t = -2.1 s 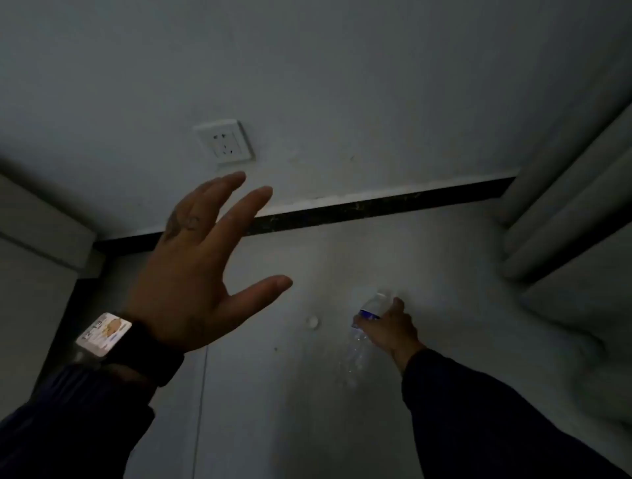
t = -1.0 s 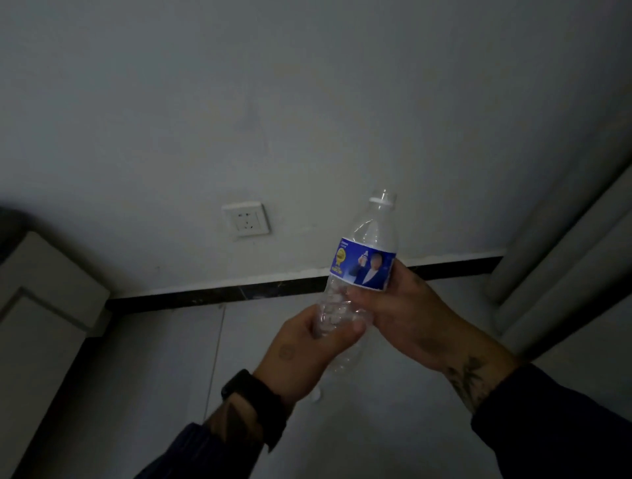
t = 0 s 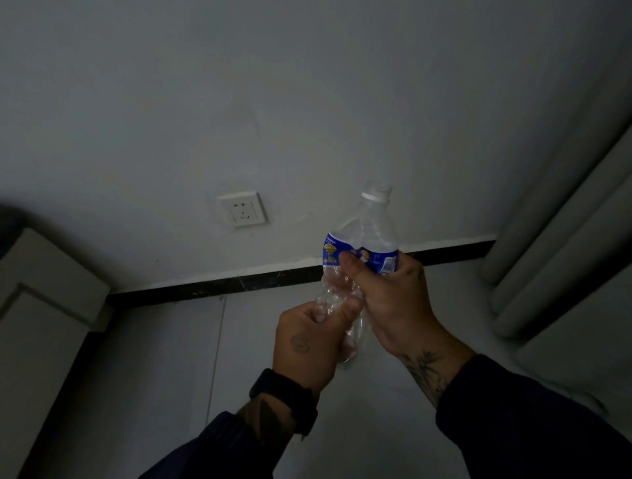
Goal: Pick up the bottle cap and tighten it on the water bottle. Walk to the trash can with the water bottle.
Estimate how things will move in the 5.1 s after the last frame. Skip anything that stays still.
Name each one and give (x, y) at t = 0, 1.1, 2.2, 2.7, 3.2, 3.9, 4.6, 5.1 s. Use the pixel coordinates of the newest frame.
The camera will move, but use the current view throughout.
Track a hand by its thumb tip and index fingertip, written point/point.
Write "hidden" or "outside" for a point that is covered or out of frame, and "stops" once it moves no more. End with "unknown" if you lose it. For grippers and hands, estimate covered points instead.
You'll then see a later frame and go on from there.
clear plastic water bottle with blue label: (357, 275) (427, 318) (385, 278) (383, 276) (381, 274) (386, 272) hidden hidden
white bottle cap: hidden hidden (328, 223) (321, 258) (323, 264) (314, 178) hidden hidden
left hand: (353, 299)/(350, 325) (327, 393)/(321, 369) (340, 237)/(344, 210) (334, 252)/(336, 257) (339, 259)/(338, 264) (331, 236)/(338, 184) unknown
right hand: (341, 255)/(346, 247) (416, 306)/(414, 293) (365, 263)/(393, 289) unknown

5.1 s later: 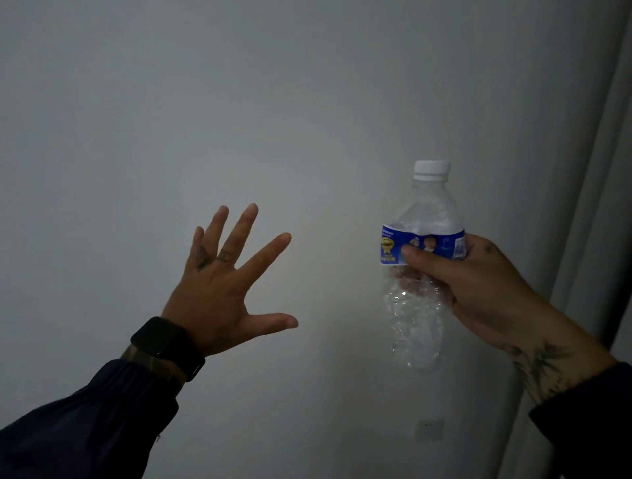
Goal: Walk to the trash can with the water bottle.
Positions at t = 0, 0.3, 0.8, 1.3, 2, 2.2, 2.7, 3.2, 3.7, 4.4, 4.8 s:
clear plastic water bottle with blue label: (421, 268) (387, 266) (103, 295) hidden hidden hidden hidden hidden hidden hidden hidden
white bottle cap: (432, 169) (396, 169) (84, 176) hidden hidden hidden hidden hidden hidden hidden hidden
left hand: (297, 321)/(286, 232) (268, 316)/(259, 226) outside unknown
right hand: (408, 253)/(400, 236) (373, 250)/(369, 235) (75, 282)/(70, 268) unknown

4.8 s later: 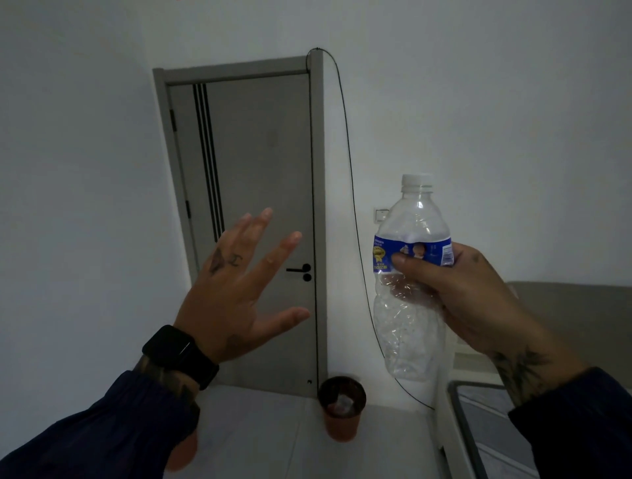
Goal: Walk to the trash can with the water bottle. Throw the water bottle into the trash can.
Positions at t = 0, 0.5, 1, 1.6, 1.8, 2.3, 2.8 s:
clear plastic water bottle with blue label: (411, 278) (379, 230) (371, 219) (369, 253) (364, 280) (352, 356) (346, 387)
white bottle cap: (417, 182) (382, 178) (372, 184) (371, 227) (365, 256) (357, 335) (351, 369)
left hand: (306, 309)/(294, 231) (322, 244)/(316, 205) (329, 224)/(326, 198) (339, 250)/(335, 230) (340, 280)/(336, 260) (334, 353)/(331, 333) (328, 369)/(325, 350)
right hand: (400, 261)/(394, 246) (371, 220)/(371, 214) (365, 212)/(365, 209) (365, 249)/(364, 247) (360, 277)/(360, 274) (353, 357)/(351, 351) (344, 384)/(345, 381)

